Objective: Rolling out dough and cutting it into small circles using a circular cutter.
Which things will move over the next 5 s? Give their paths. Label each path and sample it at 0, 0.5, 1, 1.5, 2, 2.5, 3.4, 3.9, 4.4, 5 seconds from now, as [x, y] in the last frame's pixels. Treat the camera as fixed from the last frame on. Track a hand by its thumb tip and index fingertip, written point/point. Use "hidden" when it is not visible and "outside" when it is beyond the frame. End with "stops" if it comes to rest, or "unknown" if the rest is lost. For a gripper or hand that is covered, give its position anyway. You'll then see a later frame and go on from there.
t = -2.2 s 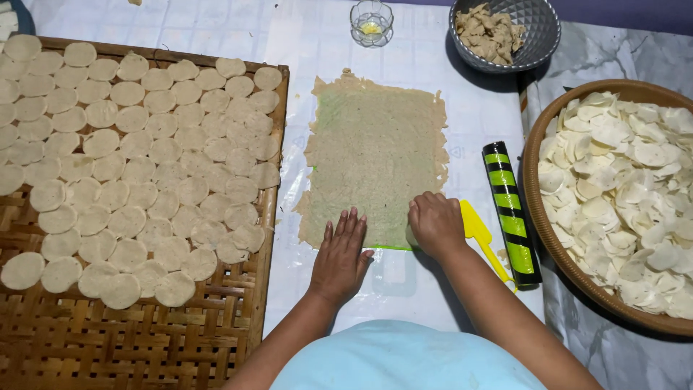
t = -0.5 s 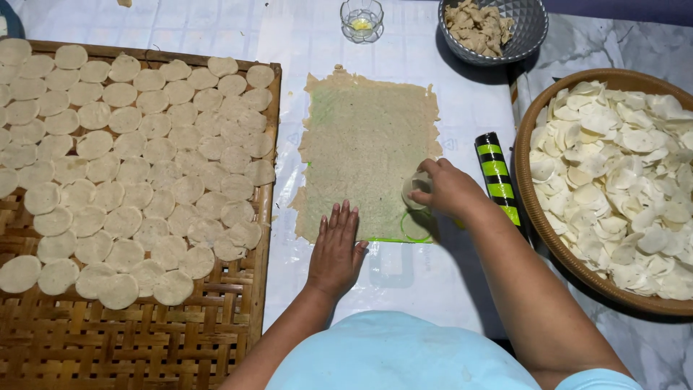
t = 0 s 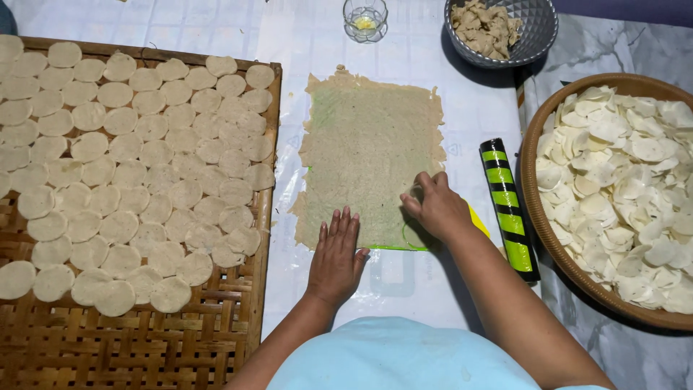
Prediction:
small clear round dough cutter: [416, 202] [415, 201] [424, 176] [417, 171] [417, 171] [416, 172] [417, 142] [416, 143] [418, 143] [421, 118]
right hand: [403, 196]/[419, 189] [404, 197]/[419, 191] [417, 166]/[431, 157] [407, 163]/[422, 155] [406, 165]/[420, 158] [406, 168]/[420, 157] [406, 136]/[420, 129] [405, 134]/[419, 128] [409, 131]/[419, 127] [413, 108]/[426, 103]

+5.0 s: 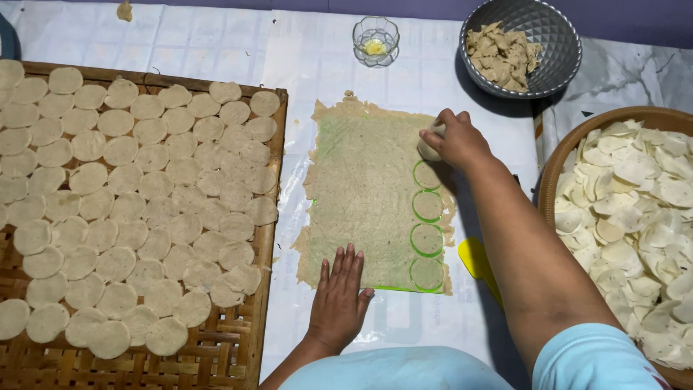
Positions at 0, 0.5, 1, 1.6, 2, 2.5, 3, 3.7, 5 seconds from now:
small clear round dough cutter: [432, 143] [429, 142] [430, 147] [409, 126] [407, 124] [412, 127] [410, 149] [403, 150] [404, 181]
left hand: [372, 289]/[359, 253] [374, 289]/[360, 254] [353, 297]/[347, 260] [334, 296]/[315, 261] [336, 294]/[318, 260] [335, 293]/[316, 259] stops
right hand: [424, 133]/[438, 126] [420, 134]/[434, 128] [421, 132]/[432, 129] [400, 115]/[412, 109] [398, 113]/[412, 107] [407, 113]/[418, 107] [407, 132]/[414, 131] [393, 145]/[406, 132] [394, 180]/[408, 164]

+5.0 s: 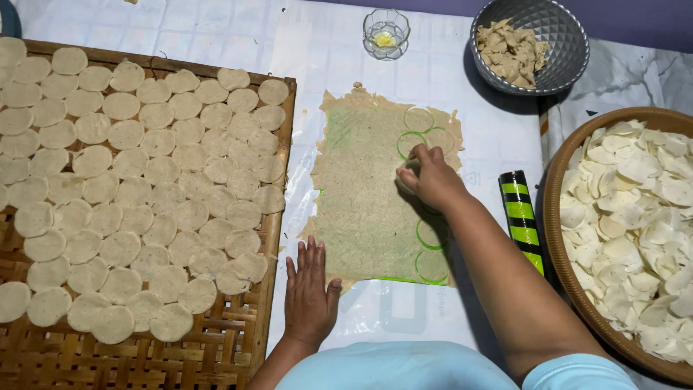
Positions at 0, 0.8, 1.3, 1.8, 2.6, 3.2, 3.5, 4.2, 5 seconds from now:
small clear round dough cutter: [409, 174] [408, 174] [412, 205] [404, 199] [410, 212] [405, 234] [404, 234] [392, 250] [372, 251]
right hand: [400, 172]/[413, 157] [398, 171]/[410, 157] [411, 199]/[417, 182] [390, 194]/[404, 184] [405, 206]/[413, 187] [393, 238]/[401, 218] [391, 235]/[402, 218] [387, 252]/[391, 224] [358, 256]/[368, 237]

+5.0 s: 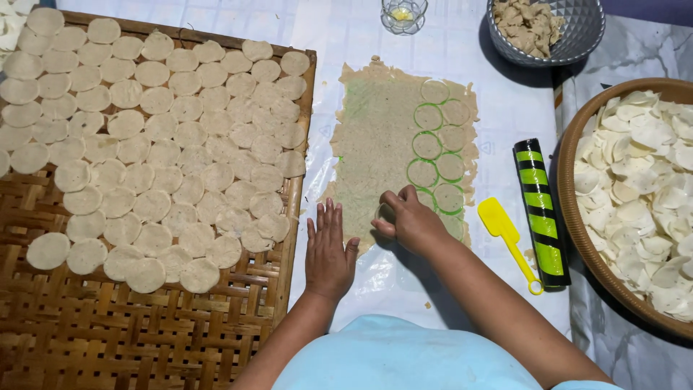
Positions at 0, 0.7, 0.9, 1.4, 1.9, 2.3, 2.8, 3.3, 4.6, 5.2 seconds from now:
small clear round dough cutter: [388, 218] [394, 208] [401, 182] [388, 185] [388, 185] [392, 182] [399, 148] [394, 155] [401, 122] [394, 123]
right hand: [374, 222]/[383, 206] [384, 205]/[388, 189] [392, 181]/[398, 163] [375, 189]/[380, 173] [377, 191]/[381, 177] [379, 179]/[385, 166] [389, 149]/[393, 133] [387, 163]/[387, 147] [394, 128]/[393, 109] [384, 127]/[391, 113]

